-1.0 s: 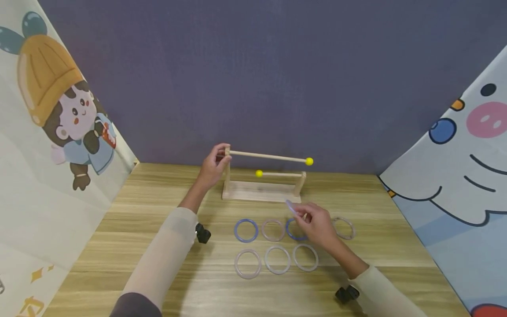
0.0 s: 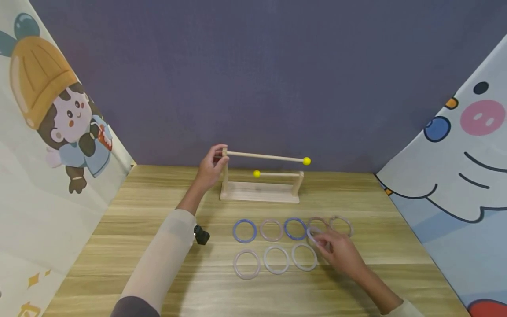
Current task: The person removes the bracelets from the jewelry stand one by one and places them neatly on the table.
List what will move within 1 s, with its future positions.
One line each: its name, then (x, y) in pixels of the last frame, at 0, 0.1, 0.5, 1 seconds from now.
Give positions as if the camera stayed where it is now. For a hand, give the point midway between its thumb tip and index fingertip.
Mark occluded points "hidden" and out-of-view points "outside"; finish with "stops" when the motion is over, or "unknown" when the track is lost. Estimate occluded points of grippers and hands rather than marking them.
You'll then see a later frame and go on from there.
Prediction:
light purple bracelet: (314, 239) (314, 241) (324, 250) (328, 253)
right hand: (318, 247) (320, 248) (326, 258) (328, 267)

